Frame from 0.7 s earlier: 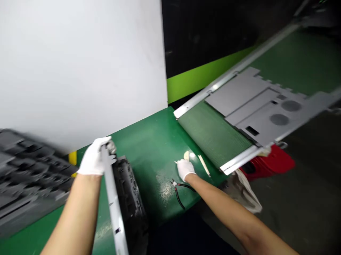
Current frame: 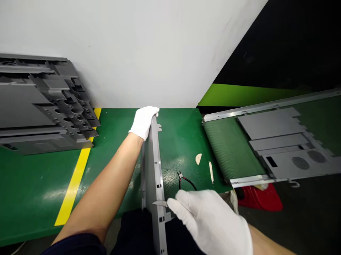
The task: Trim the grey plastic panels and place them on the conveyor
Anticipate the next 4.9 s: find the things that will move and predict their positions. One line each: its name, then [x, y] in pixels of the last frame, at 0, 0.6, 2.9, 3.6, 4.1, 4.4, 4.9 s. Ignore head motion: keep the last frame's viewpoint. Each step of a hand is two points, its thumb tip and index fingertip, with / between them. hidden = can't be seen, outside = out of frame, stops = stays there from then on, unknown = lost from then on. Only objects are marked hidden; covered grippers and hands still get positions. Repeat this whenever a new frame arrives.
grey plastic panel: [151, 183] [138, 196] [145, 197] [128, 198] [163, 192] [172, 187] [172, 186]
trimming knife: [164, 204] [142, 208] [152, 202] [150, 181] [191, 193] [200, 191] [200, 188]
right hand: [172, 199]/[188, 217] [151, 211]/[166, 223] [136, 236]/[146, 221] [134, 191]/[153, 204] [183, 208]/[183, 211] [190, 204]/[197, 208] [186, 202]/[193, 202]

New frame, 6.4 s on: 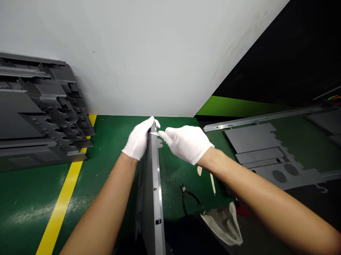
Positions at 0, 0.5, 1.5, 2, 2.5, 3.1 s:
grey plastic panel: [153, 195] [152, 197] [176, 192] [195, 188] [179, 202] [169, 207]
trimming knife: [157, 134] [157, 136] [220, 212] [264, 233] [187, 169] [190, 245]
right hand: [159, 134]/[171, 141] [160, 137]/[172, 143] [213, 202]/[208, 208] [241, 225]/[251, 245] [169, 188]/[190, 193] [199, 247]/outside

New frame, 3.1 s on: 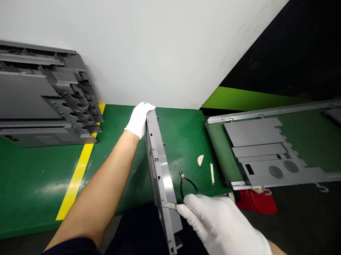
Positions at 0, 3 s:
grey plastic panel: [161, 181] [159, 171]
trimming knife: [173, 207] [152, 113]
left hand: [155, 107]/[146, 111] [147, 96]/[145, 111]
right hand: [180, 207]/[198, 222] [150, 111]/[166, 118]

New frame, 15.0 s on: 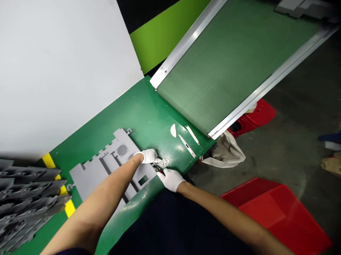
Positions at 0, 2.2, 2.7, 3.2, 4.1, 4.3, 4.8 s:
black-handled cutting pliers: [159, 169] [158, 168] [162, 164] [151, 155] [133, 140] stops
small grey plastic hook offcut: hidden [154, 159] [155, 149] [193, 144] hidden hidden hidden
right hand: [158, 173]/[164, 176] [157, 172]/[163, 174] [163, 167]/[166, 174] [164, 168]/[166, 174] [130, 140]/[137, 146] stops

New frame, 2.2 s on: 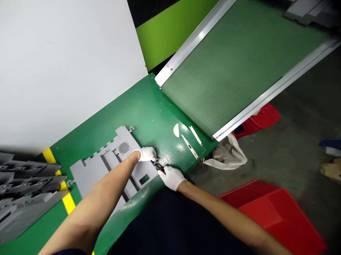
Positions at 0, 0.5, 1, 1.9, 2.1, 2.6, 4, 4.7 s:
grey plastic panel: [109, 174] [109, 174] [109, 174] [109, 174] [109, 174] [109, 174] [112, 165] [113, 170]
black-handled cutting pliers: [160, 168] [164, 164] [153, 154] [135, 138] stops
small grey plastic hook offcut: [156, 159] [158, 148] [197, 145] hidden hidden hidden hidden hidden
left hand: [163, 154]/[162, 153] [160, 150]/[158, 150] [202, 148]/[202, 141] [117, 135]/[118, 136] [117, 135]/[118, 136] [117, 135]/[118, 136] [136, 128]/[132, 131] [137, 131]/[132, 134]
right hand: [159, 171]/[165, 174] [165, 166]/[167, 174] [166, 168]/[168, 173] [132, 139]/[139, 144] [132, 139]/[139, 145] [132, 138]/[139, 144] [130, 135]/[137, 142] [132, 137]/[138, 142]

